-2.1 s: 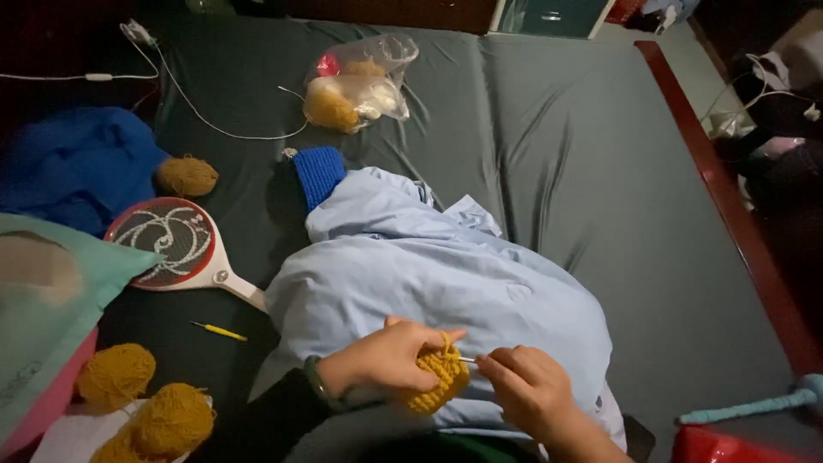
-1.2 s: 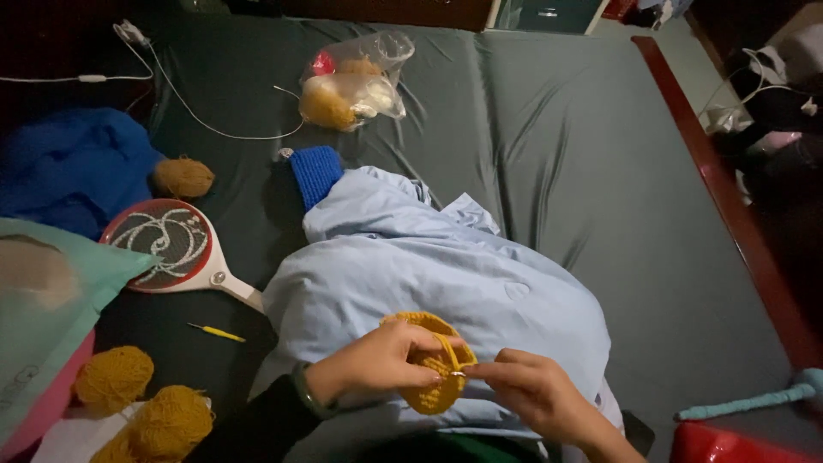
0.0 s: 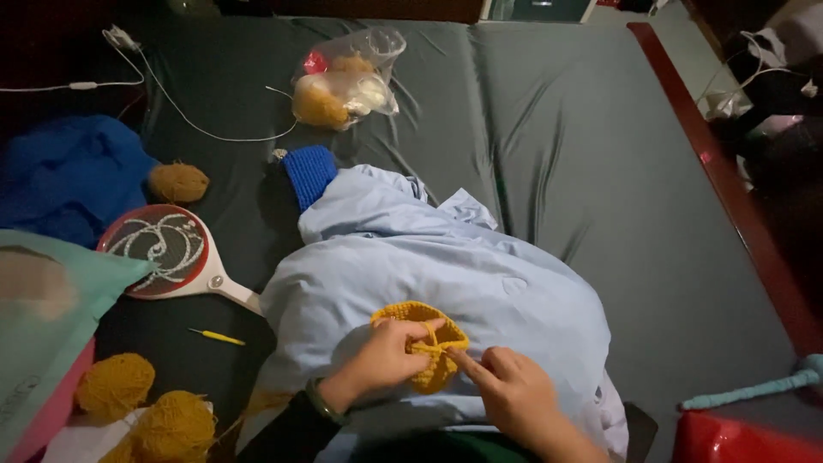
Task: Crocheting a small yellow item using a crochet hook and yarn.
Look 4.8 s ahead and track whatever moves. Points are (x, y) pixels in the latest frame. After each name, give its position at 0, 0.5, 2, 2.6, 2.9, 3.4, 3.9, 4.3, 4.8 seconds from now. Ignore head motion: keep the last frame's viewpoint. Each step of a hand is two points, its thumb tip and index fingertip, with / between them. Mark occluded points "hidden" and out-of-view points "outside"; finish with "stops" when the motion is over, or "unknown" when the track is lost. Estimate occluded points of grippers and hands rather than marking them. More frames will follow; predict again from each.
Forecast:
yellow crocheted piece: (427, 342) (430, 332) (443, 379) (411, 314) (416, 322) (426, 344) (414, 333) (430, 383) (418, 402)
pink-handled crochet hook: (450, 351) (461, 350) (469, 352) (454, 348) (453, 325) (455, 354) (461, 341) (461, 362) (471, 376)
yellow yarn strand: (267, 403) (292, 401) (449, 339) (260, 424) (289, 412) (273, 411) (293, 408) (436, 333) (445, 355)
left hand: (423, 358)/(402, 354) (442, 364)/(437, 372) (445, 380)/(459, 364) (440, 355)/(458, 316) (448, 344)/(435, 298) (428, 355)/(434, 353) (457, 364)/(443, 303) (428, 381)/(418, 358) (418, 390)/(451, 375)
right hand: (488, 371)/(453, 352) (472, 366)/(462, 360) (487, 366)/(470, 356) (493, 374)/(458, 353) (463, 338)/(465, 343) (479, 370)/(455, 354) (470, 352)/(470, 353) (483, 366)/(468, 357) (488, 381)/(484, 372)

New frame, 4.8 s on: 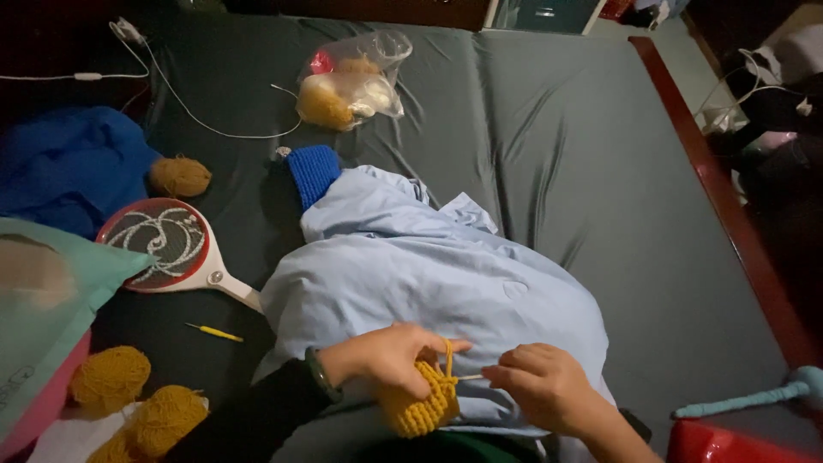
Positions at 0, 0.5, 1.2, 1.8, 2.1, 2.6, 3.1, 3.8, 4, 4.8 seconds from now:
yellow crocheted piece: (420, 401) (442, 393) (412, 302) (428, 356) (432, 342) (417, 331) (433, 378) (445, 387) (444, 369) (426, 305)
pink-handled crochet hook: (473, 377) (467, 366) (458, 345) (448, 355) (457, 359) (456, 352) (458, 358) (458, 361) (457, 364) (457, 329)
yellow yarn strand: (449, 355) (458, 345) (269, 415) (432, 337) (262, 417) (313, 403) (438, 337) (447, 342) (444, 345) (315, 402)
left hand: (422, 389)/(453, 375) (451, 390)/(462, 372) (446, 355)/(464, 316) (421, 358)/(410, 353) (427, 363)/(423, 364) (445, 360)/(446, 301) (422, 377)/(417, 360) (448, 384)/(453, 375) (434, 376)/(439, 374) (450, 342)/(446, 299)
right hand: (490, 382)/(487, 373) (492, 375)/(469, 365) (482, 370)/(458, 348) (476, 375)/(450, 356) (473, 371)/(457, 359) (465, 360)/(467, 356) (471, 371)/(464, 358) (480, 373)/(461, 361) (483, 376)/(462, 362) (461, 339)/(468, 343)

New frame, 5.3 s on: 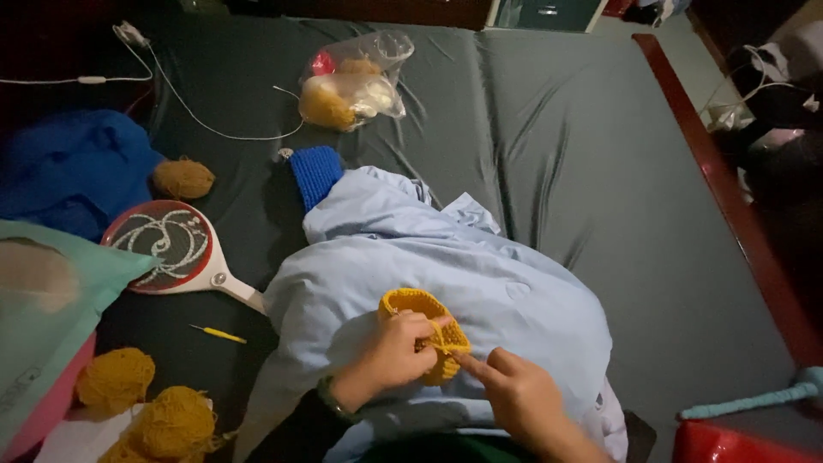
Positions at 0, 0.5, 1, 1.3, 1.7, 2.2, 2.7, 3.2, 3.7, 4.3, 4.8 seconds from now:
yellow crocheted piece: (426, 329) (427, 330) (430, 367) (431, 373) (452, 384) (425, 342) (423, 307) (425, 331) (426, 348) (427, 330) (438, 378)
pink-handled crochet hook: (453, 354) (466, 348) (463, 359) (467, 366) (460, 366) (456, 362) (458, 338) (449, 352) (449, 355) (458, 354) (461, 360)
yellow yarn strand: (437, 334) (322, 403) (439, 333) (445, 342) (453, 346) (439, 339) (309, 405) (263, 419) (267, 422) (303, 408) (267, 421)
left hand: (428, 347)/(452, 322) (461, 363)/(456, 310) (437, 377)/(427, 362) (424, 380)/(422, 368) (437, 387)/(480, 346) (435, 369)/(434, 359) (449, 347)/(452, 320) (434, 355)/(456, 329) (427, 361)/(415, 362) (451, 362)/(452, 311) (435, 381)/(427, 368)
right hand: (487, 378)/(458, 358) (474, 359)/(480, 362) (481, 366)/(473, 359) (493, 372)/(479, 371) (485, 380)/(463, 358) (492, 376)/(461, 364) (465, 350)/(471, 352) (487, 379)/(453, 354) (478, 374)/(453, 353) (467, 366)/(463, 364) (477, 371)/(471, 366)

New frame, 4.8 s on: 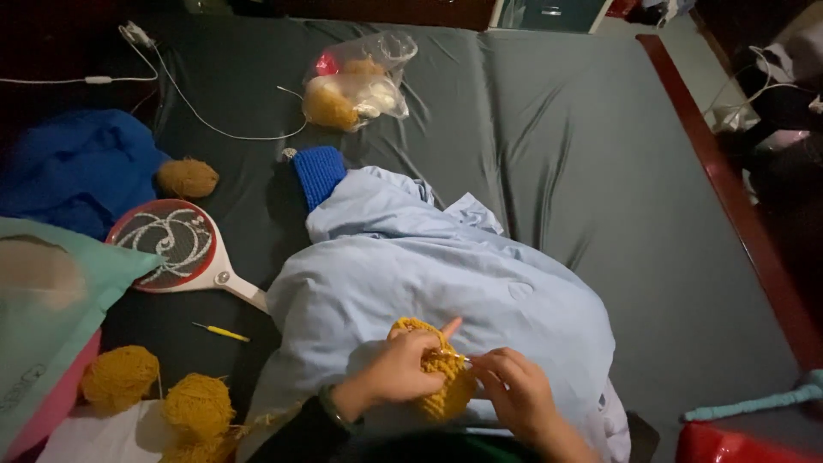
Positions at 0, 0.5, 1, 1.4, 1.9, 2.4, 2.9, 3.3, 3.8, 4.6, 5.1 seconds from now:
yellow crocheted piece: (440, 376) (432, 381) (449, 382) (440, 345) (422, 323) (416, 311) (419, 324) (430, 327) (432, 349) (426, 337) (438, 368)
pink-handled crochet hook: (463, 358) (477, 376) (468, 356) (455, 360) (458, 356) (451, 335) (462, 351) (443, 344) (446, 352) (451, 346) (462, 351)
yellow yarn strand: (270, 418) (452, 358) (445, 341) (440, 346) (271, 419) (296, 410) (265, 422) (274, 415) (292, 407) (295, 406) (295, 400)
left hand: (437, 378)/(429, 366) (429, 383)/(430, 385) (452, 379)/(427, 371) (433, 366)/(449, 354) (438, 358)/(456, 336) (443, 345)/(440, 308) (429, 346)/(442, 331) (427, 356)/(434, 346) (435, 361)/(440, 330) (443, 364)/(427, 371) (435, 368)/(416, 359)
right hand: (479, 369)/(474, 364) (499, 385)/(498, 386) (482, 369)/(474, 363) (485, 374)/(467, 364) (495, 376)/(466, 358) (460, 350)/(451, 341) (489, 368)/(468, 355) (472, 363)/(449, 340) (472, 371)/(451, 352) (460, 360)/(455, 355) (475, 364)/(472, 355)

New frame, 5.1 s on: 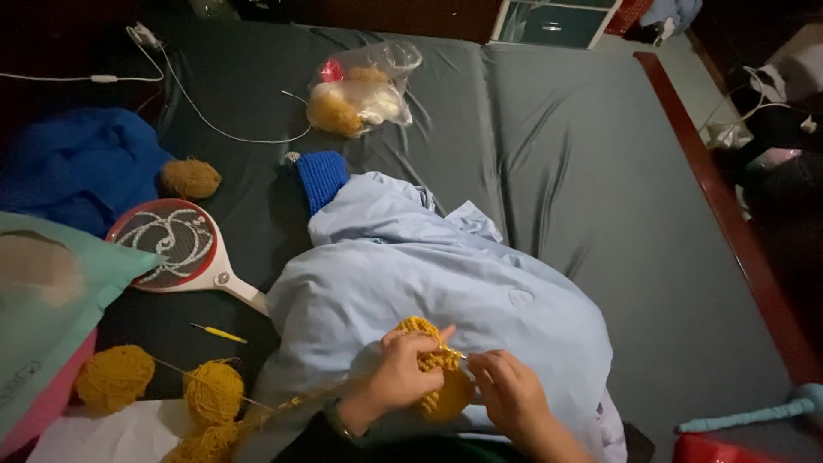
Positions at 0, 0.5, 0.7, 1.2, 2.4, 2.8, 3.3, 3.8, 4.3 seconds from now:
yellow crocheted piece: (438, 373) (435, 382) (431, 381) (438, 388) (454, 348) (455, 346) (442, 353) (489, 258) (486, 279)
pink-handled crochet hook: (463, 356) (472, 367) (477, 376) (476, 364) (488, 340) (477, 340) (460, 341) (499, 260) (507, 268)
yellow yarn strand: (296, 401) (275, 410) (265, 408) (257, 413) (308, 398) (445, 350) (427, 354) (360, 314) (360, 338)
left hand: (436, 373)/(417, 364) (433, 379)/(428, 379) (439, 382)/(433, 385) (433, 380)/(422, 363) (448, 356)/(456, 350) (449, 353)/(455, 349) (418, 358)/(408, 359) (222, 353)/(226, 357) (241, 347)/(242, 339)
right hand: (476, 370)/(472, 360) (495, 377)/(483, 370) (501, 375)/(494, 378) (487, 370)/(492, 369) (479, 356)/(481, 352) (472, 353)/(487, 356) (460, 355)/(469, 356) (514, 278)/(514, 274) (519, 286)/(524, 288)

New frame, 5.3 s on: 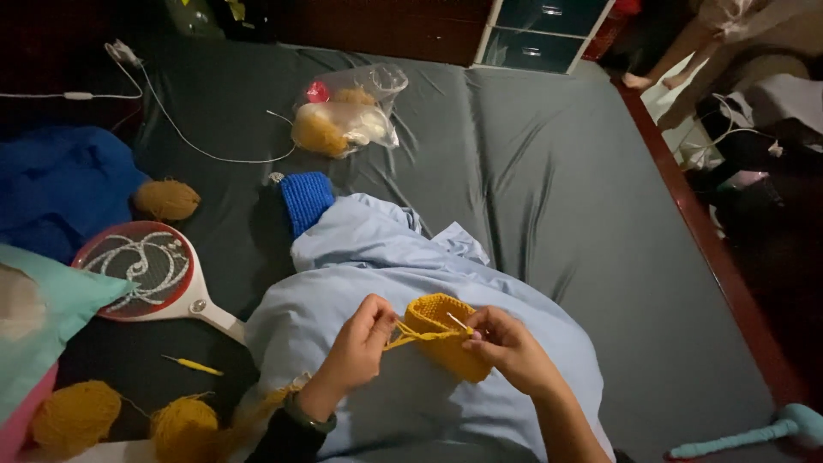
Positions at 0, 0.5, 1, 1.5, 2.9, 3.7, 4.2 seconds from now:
yellow crocheted piece: (447, 334) (457, 336) (447, 334) (459, 314) (386, 345) stops
pink-handled crochet hook: (460, 323) (464, 326) (466, 321) (480, 321) (425, 372) stops
yellow yarn strand: (401, 337) (318, 380) (411, 339) (412, 340) (383, 395) (385, 386) (379, 378)
left hand: (393, 313)/(389, 329) (450, 335)/(458, 338) (400, 342)/(398, 351) (397, 345)/(394, 352) (380, 402)/(382, 393) (372, 398)/(377, 394) (340, 388)/(341, 368)
right hand: (464, 340)/(469, 338) (467, 346)/(471, 341) (469, 339)/(469, 337) (489, 337)/(483, 325) (397, 414)/(396, 416) (440, 386)/(439, 389) (426, 380)/(426, 360)

